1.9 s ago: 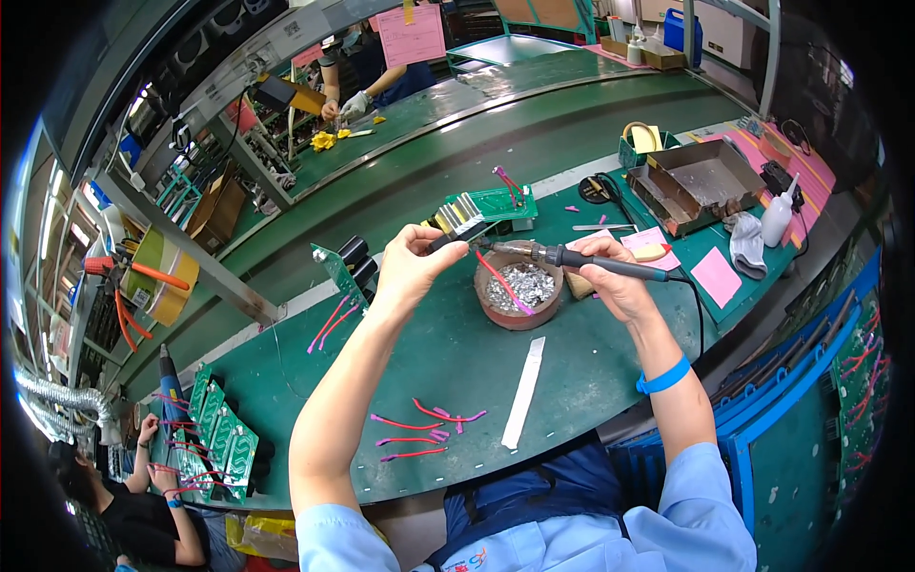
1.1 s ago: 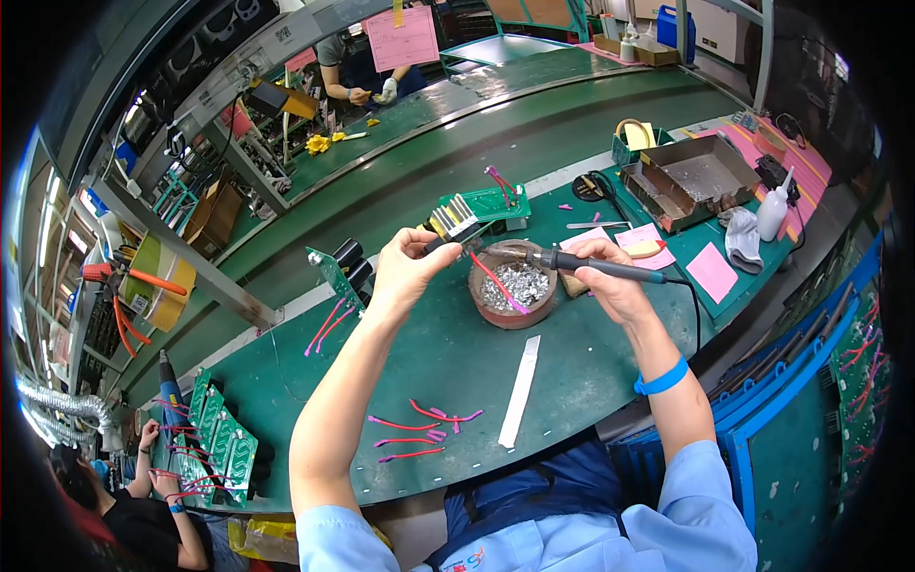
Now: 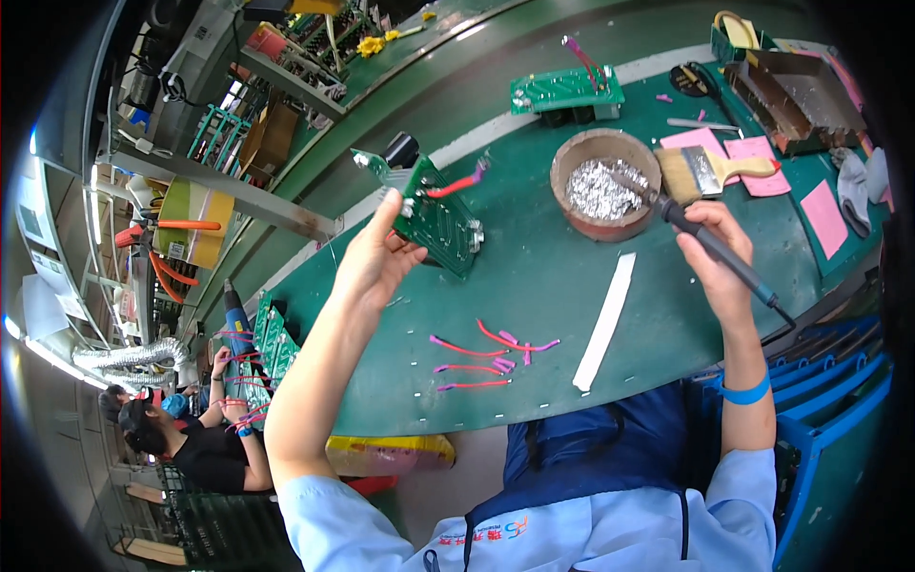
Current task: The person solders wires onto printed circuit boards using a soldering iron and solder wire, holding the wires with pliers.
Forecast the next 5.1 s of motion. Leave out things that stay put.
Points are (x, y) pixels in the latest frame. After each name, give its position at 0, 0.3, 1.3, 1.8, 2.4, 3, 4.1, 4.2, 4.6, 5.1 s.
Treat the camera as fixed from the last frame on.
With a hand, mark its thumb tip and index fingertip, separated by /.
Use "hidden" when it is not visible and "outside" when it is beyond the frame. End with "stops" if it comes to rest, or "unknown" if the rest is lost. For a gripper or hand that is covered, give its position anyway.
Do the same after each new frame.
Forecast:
green circuit board: (436, 222) (441, 225) (444, 243) (433, 243) (418, 246) (425, 250) (476, 254) (480, 258) (478, 276) (491, 270)
left hand: (393, 191)/(412, 204) (388, 188)/(415, 202) (401, 231)/(411, 233) (398, 222)/(406, 229) (365, 206)/(389, 218) (392, 167)/(424, 200) (520, 172)/(510, 210) (529, 181)/(512, 219) (550, 238)/(508, 251) (564, 234)/(524, 250)

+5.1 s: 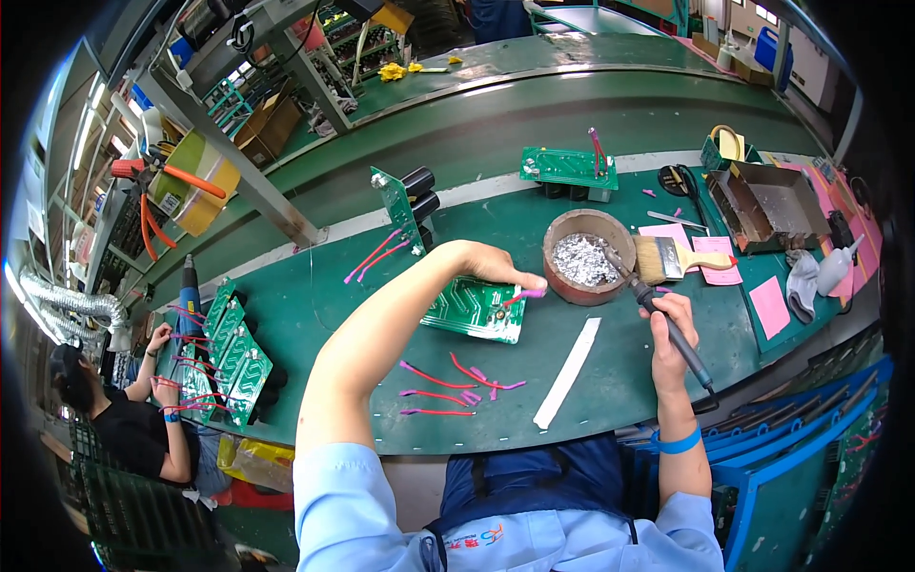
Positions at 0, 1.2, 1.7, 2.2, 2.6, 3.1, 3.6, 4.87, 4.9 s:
soldering iron: (662, 317) (680, 334) (625, 333) (590, 311) (587, 311) (578, 325) (567, 344) (504, 389) (504, 388)
thin silver solder wire: (312, 293) (304, 314) (321, 311) (335, 303) (339, 300) (341, 299) (338, 295) (312, 318) (312, 318)
left hand: (545, 290)/(501, 299) (343, 339)/(343, 330) (442, 330)/(451, 315) (442, 319)/(450, 310) (448, 316)/(454, 307) (453, 319)/(461, 310) (455, 324)/(462, 315) (424, 316)/(430, 305) (424, 316)/(430, 305)
right hand: (655, 313)/(656, 303) (672, 329)/(675, 321) (622, 329)/(624, 323) (567, 307)/(569, 304) (558, 312)/(562, 307) (550, 326)/(551, 318) (545, 342)/(544, 336) (495, 370)/(490, 367) (495, 370)/(490, 367)

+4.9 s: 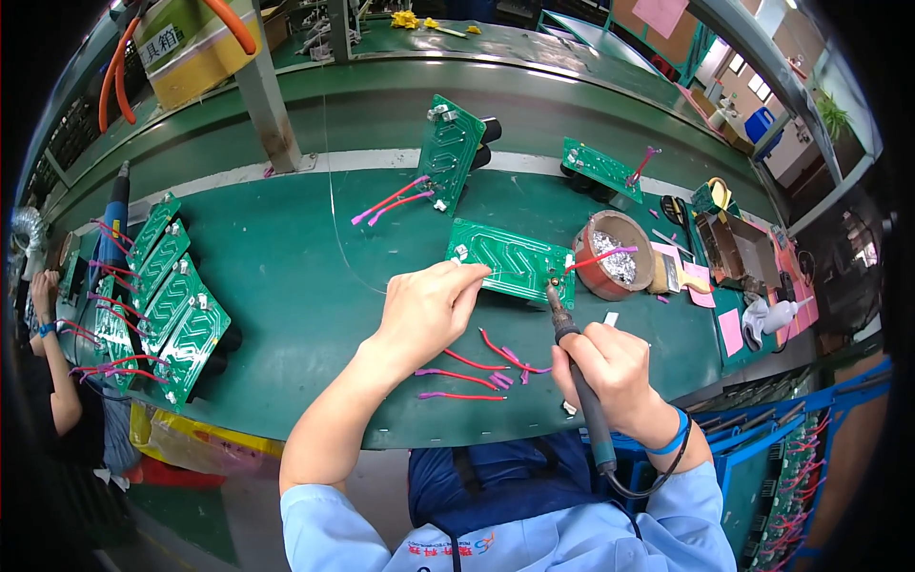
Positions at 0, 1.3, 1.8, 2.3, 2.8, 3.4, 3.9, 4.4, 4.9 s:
soldering iron: (579, 372) (677, 331) (668, 357) (658, 358) (629, 335) (602, 297) (639, 251) (647, 258) (655, 272)
green circuit board: (510, 265) (510, 265) (510, 265) (510, 265) (503, 264) (521, 263) (565, 247) (591, 251) (602, 253)
thin silver solder wire: (345, 260) (293, 252) stops
red wire with purple sleeve: (510, 359) (510, 359) (511, 360) (488, 345) (501, 215) (497, 217) (515, 219) (528, 258) (561, 260)
left hand: (473, 283)/(484, 271) (409, 333)/(414, 323) (489, 359)/(490, 350) (481, 352)/(487, 340) (502, 225)/(493, 215) (503, 236)/(494, 234) (528, 218)/(527, 222) (527, 267)/(521, 264) (559, 266)/(556, 263)
right hand: (564, 352)/(569, 349) (665, 324)/(670, 313) (655, 354)/(666, 342) (641, 353)/(653, 340) (609, 334)/(617, 316) (567, 298)/(593, 287) (611, 248)/(632, 234) (626, 248)/(638, 233) (632, 263)/(643, 244)

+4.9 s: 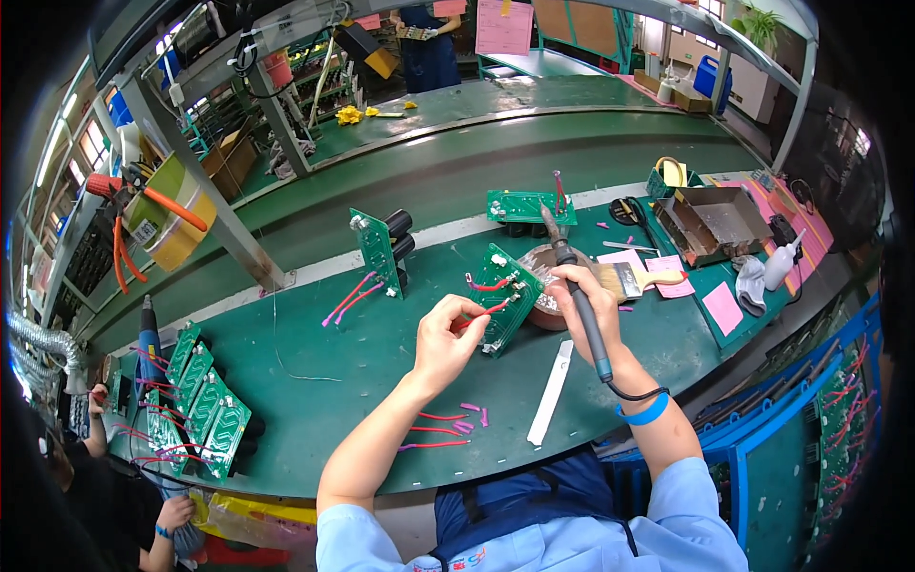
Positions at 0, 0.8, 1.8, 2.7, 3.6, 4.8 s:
soldering iron: (576, 293) (613, 330) (616, 300) (610, 304) (609, 308) (631, 345)
red wire with purple sleeve: (482, 313) (485, 304) (482, 325) (502, 329) (475, 307) (475, 293)
left hand: (484, 318)/(480, 317) (486, 308)/(484, 303) (438, 363)/(436, 356) (494, 367)/(495, 354) (446, 327)/(449, 312) (453, 300)/(449, 254)
right hand: (550, 294)/(554, 273) (591, 324)/(596, 319) (590, 293)/(593, 295) (583, 298)/(586, 298) (581, 302)/(584, 301) (610, 339)/(613, 336)

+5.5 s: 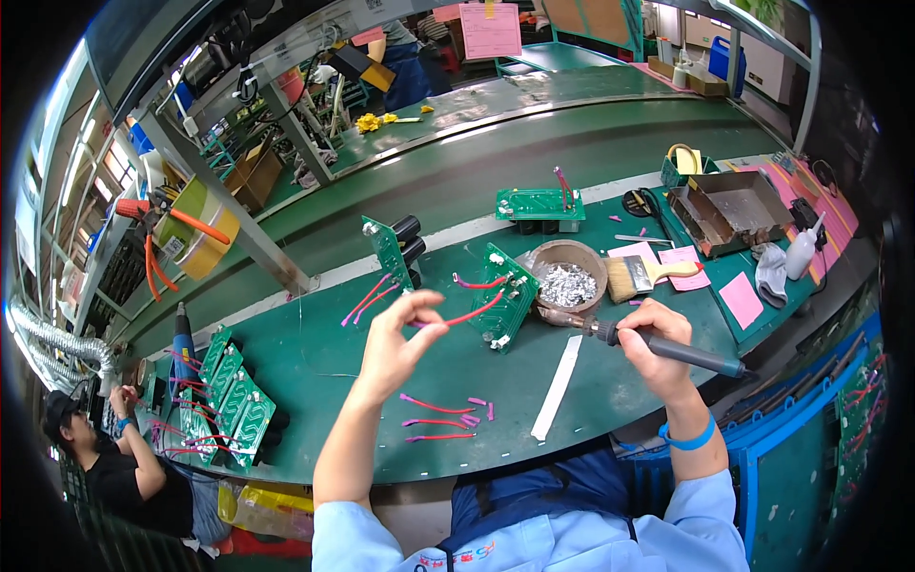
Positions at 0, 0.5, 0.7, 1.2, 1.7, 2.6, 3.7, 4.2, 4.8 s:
soldering iron: (639, 340) (615, 309) (607, 303) (611, 283) (617, 292) (612, 294) stops
thin silver solder wire: (303, 356) (303, 356) (303, 356) (303, 356) (303, 356) (303, 356) (301, 358) (375, 328) (380, 313)
red wire with purple sleeve: (465, 316) (478, 315) (478, 315) (480, 316) (485, 304) (487, 309) stops
left hand: (444, 329)/(440, 297) (454, 325)/(460, 319) (455, 324)/(461, 318) (464, 327)/(465, 320) (474, 314)/(472, 307) (485, 325)/(482, 311) (342, 380)/(339, 373) (447, 348)/(455, 333) (483, 304)/(486, 296)
right hand: (620, 333)/(622, 330) (585, 304)/(586, 301) (579, 299)/(580, 295) (580, 281)/(583, 283) (587, 287)/(587, 289) (582, 292)/(584, 290) (595, 292)/(593, 292) (587, 293)/(589, 293) (583, 294)/(585, 294)

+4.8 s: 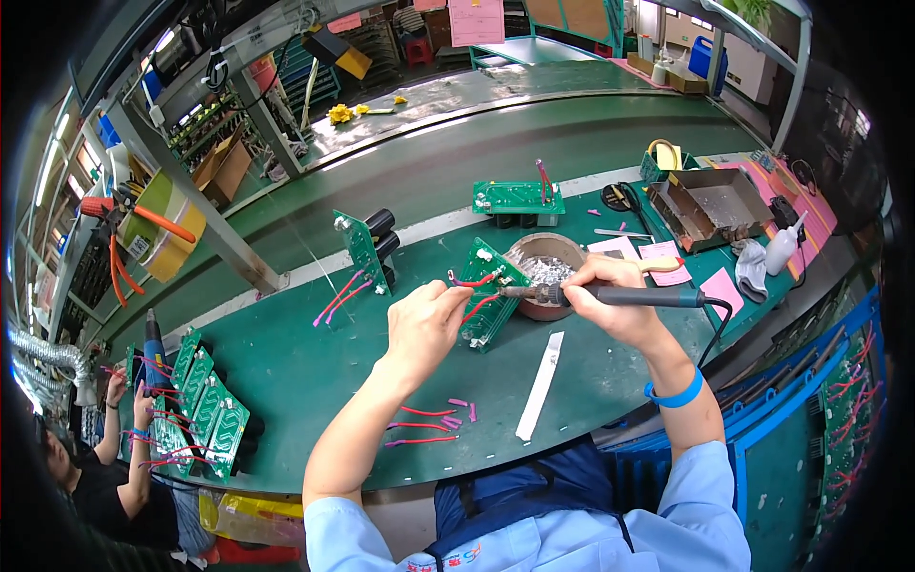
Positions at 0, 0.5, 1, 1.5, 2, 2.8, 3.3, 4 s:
soldering iron: (600, 296) (601, 297) (602, 298) (602, 301) (600, 296) (597, 305) (596, 311) (586, 343)
thin silver solder wire: (357, 315) (358, 304) (377, 296) (379, 306) (380, 307) (379, 306) stops
left hand: (463, 302)/(466, 293) (456, 312)/(448, 303) (472, 314)/(476, 299) (469, 313)/(477, 302) (474, 314)/(479, 303) (471, 315)/(474, 305) (468, 315)/(468, 308) (459, 315)/(458, 309)

